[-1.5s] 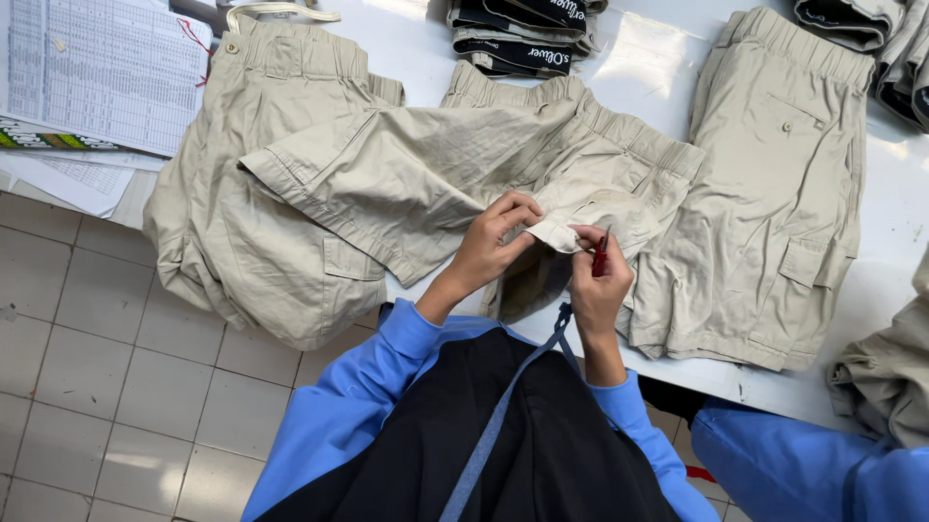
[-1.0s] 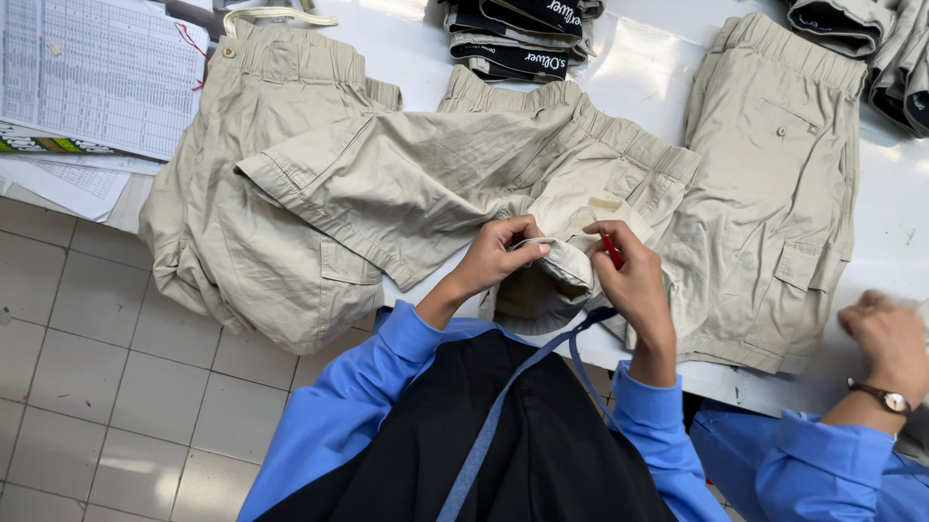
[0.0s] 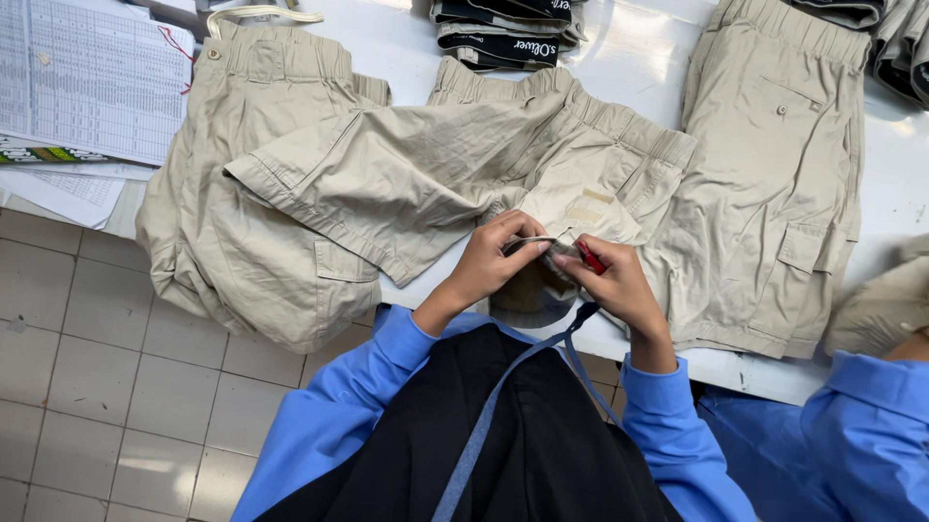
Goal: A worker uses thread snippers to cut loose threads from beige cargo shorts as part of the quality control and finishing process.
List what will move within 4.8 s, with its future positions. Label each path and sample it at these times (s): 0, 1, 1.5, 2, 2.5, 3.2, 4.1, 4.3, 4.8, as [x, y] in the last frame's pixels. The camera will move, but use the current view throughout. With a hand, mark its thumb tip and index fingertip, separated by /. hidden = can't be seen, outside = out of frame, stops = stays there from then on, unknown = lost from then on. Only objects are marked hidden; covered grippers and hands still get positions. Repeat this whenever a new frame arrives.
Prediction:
red thread snippers: [588, 257] [762, 239] [722, 224] [695, 222] [683, 219] [623, 273] [636, 225] [672, 223] [663, 220]
left hand: [550, 251]/[535, 258] [462, 226]/[469, 239] [540, 260]/[543, 243] [595, 235]/[598, 240] [582, 270]/[587, 260] [577, 252]/[580, 258] [568, 274]/[571, 259] [489, 266]/[480, 299] [508, 232]/[512, 230]
right hand: [559, 269]/[581, 280] [722, 233]/[729, 261] [692, 224]/[691, 258] [666, 226]/[662, 236] [656, 226]/[650, 232] [596, 279]/[618, 261] [610, 216]/[634, 199] [645, 220]/[657, 209] [646, 210]/[664, 201]

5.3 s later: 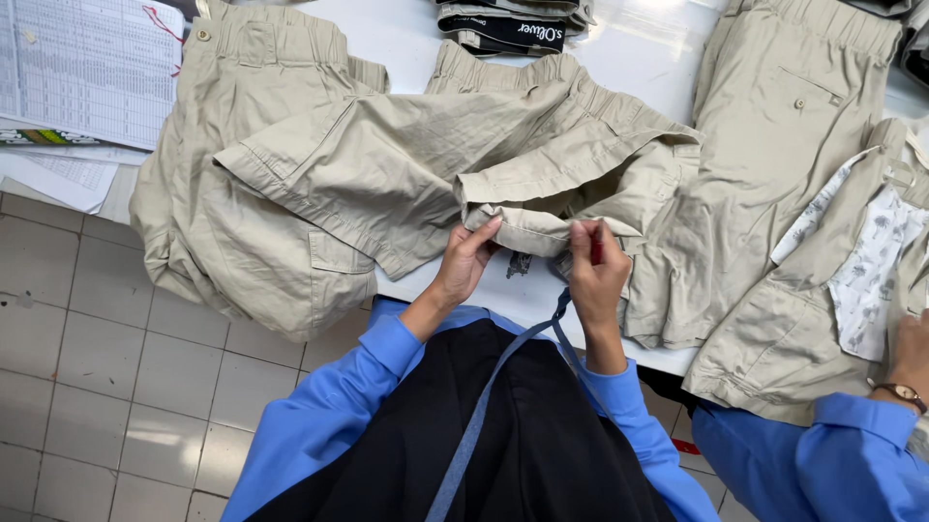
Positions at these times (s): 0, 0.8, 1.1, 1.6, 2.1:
red thread snippers: [597, 244] [655, 253] [584, 304] [638, 158] [761, 399]
beige cargo shorts: [479, 167] [483, 176] [504, 181] [496, 181] [370, 319]
left hand: [500, 227]/[511, 223] [557, 380]/[563, 388] [477, 123]/[487, 126] [473, 81]/[452, 72] [291, 140]/[286, 106]
right hand: [580, 231]/[572, 241] [620, 262]/[639, 232] [576, 323]/[572, 325] [617, 181]/[627, 177] [717, 430]/[610, 385]

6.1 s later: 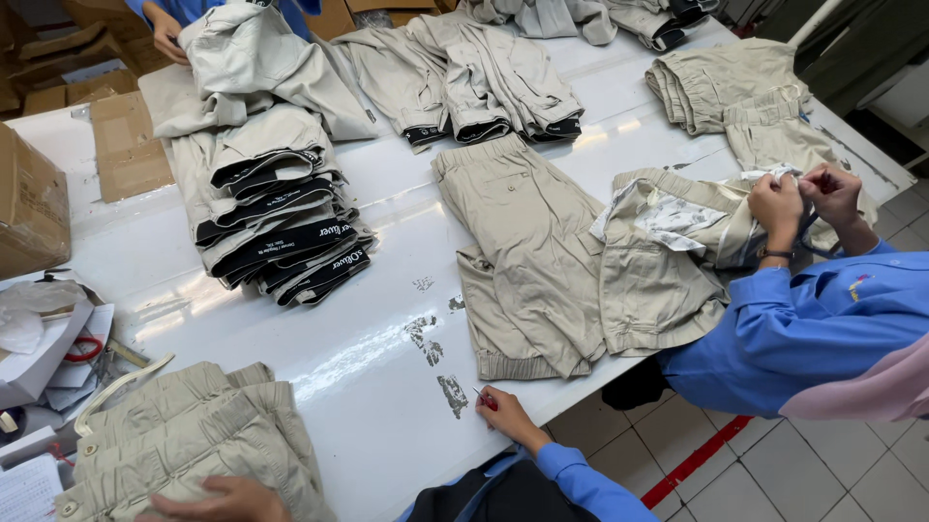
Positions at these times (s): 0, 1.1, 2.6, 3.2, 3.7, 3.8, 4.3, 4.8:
red thread snippers: [485, 400] [501, 382] [502, 407] [503, 375] [411, 286] [418, 304] [445, 378] [378, 497]
beige cargo shorts: [525, 246] [535, 239] [507, 295] [512, 275] [425, 417] [431, 437] [351, 449] [395, 481]
right hand: [480, 415]/[485, 416] [498, 402]/[502, 403] [501, 424]/[512, 425] [494, 387]/[504, 390] [416, 298]/[407, 287] [402, 383]/[374, 348] [424, 398]/[419, 404] outside

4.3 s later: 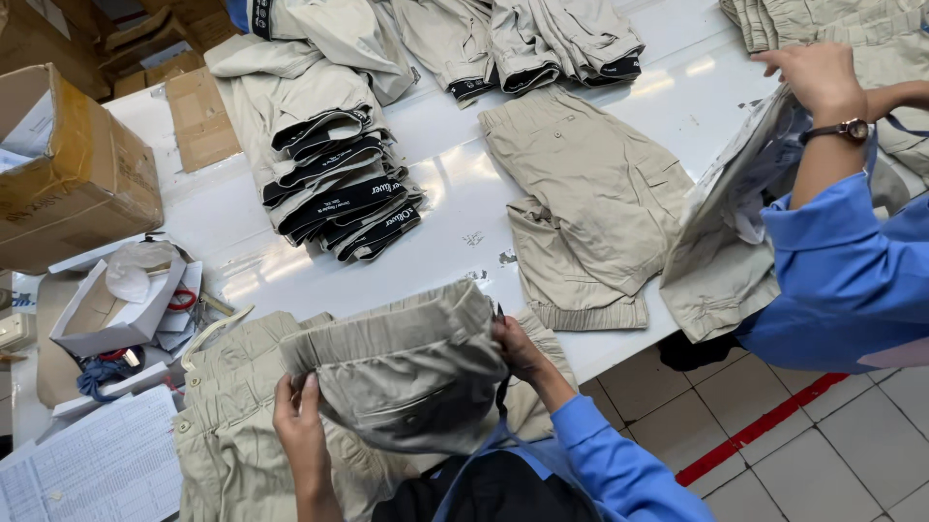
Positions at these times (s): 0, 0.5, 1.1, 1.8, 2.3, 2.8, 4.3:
red thread snippers: [499, 319] [440, 420] [582, 490] [612, 437] [602, 454] hidden [562, 279]
beige cargo shorts: [414, 377] [455, 400] [560, 419] [541, 406] [566, 413] [572, 478] [472, 355]
left hand: [319, 389]/[310, 372] [420, 441]/[412, 411] [550, 461]/[541, 433] [534, 463]/[521, 413] [514, 416]/[512, 423] unknown
right hand: [480, 337]/[475, 344] [427, 442]/[439, 446] [565, 513]/[587, 510] [615, 449]/[598, 452] [614, 457]/[607, 462] [737, 334]/[722, 338] [562, 291]/[557, 291]

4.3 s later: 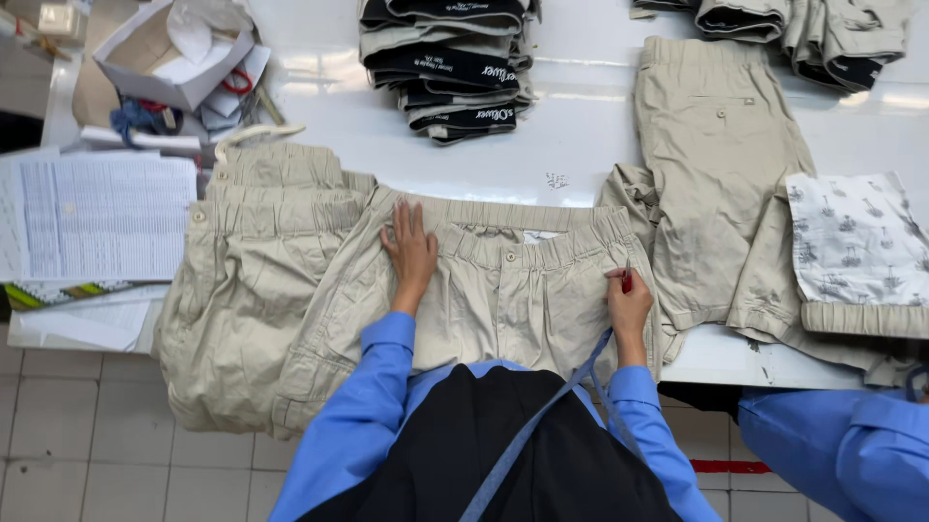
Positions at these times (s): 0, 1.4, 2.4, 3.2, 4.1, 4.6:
red thread snippers: [626, 277] [658, 251] [640, 232] [838, 198] [633, 288] [673, 291]
beige cargo shorts: [493, 297] [494, 300] [493, 300] [541, 282] [483, 282] [485, 283]
left hand: [433, 240]/[418, 212] [433, 253]/[426, 245] [393, 200]/[373, 195] [321, 123]/[311, 114] [373, 290]/[347, 272] [404, 293]/[381, 264]
right hand: [617, 288]/[612, 285] [637, 259]/[634, 253] [621, 236]/[632, 244] [789, 196]/[812, 203] [629, 309]/[617, 295] [662, 297]/[655, 289]

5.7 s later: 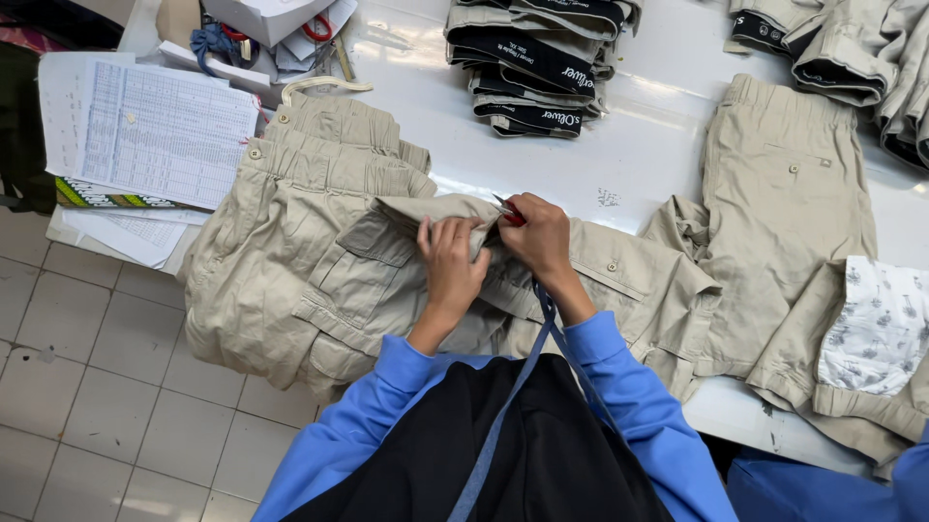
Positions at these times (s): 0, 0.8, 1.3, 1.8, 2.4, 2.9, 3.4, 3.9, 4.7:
red thread snippers: [508, 210] [567, 253] [578, 258] [590, 254] [551, 253] [604, 270] [588, 250] [595, 259] [548, 271]
beige cargo shorts: [501, 283] [516, 290] [519, 289] [514, 291] [516, 291] [520, 278] [522, 279] [517, 285] [504, 299]
left hand: [482, 252]/[482, 232] [484, 261]/[489, 226] [487, 263]/[475, 246] [487, 265]/[477, 250] [499, 297]/[510, 273] [460, 239]/[460, 231] [462, 227]/[459, 222] [456, 236]/[456, 226] [531, 290]/[533, 277]
right hand: [511, 225]/[506, 223] [543, 258]/[542, 259] [553, 256]/[566, 241] [556, 257]/[556, 259] [528, 269]/[526, 267] [596, 289]/[605, 268] [581, 280]/[589, 262] [596, 280]/[601, 273] [554, 292]/[544, 274]

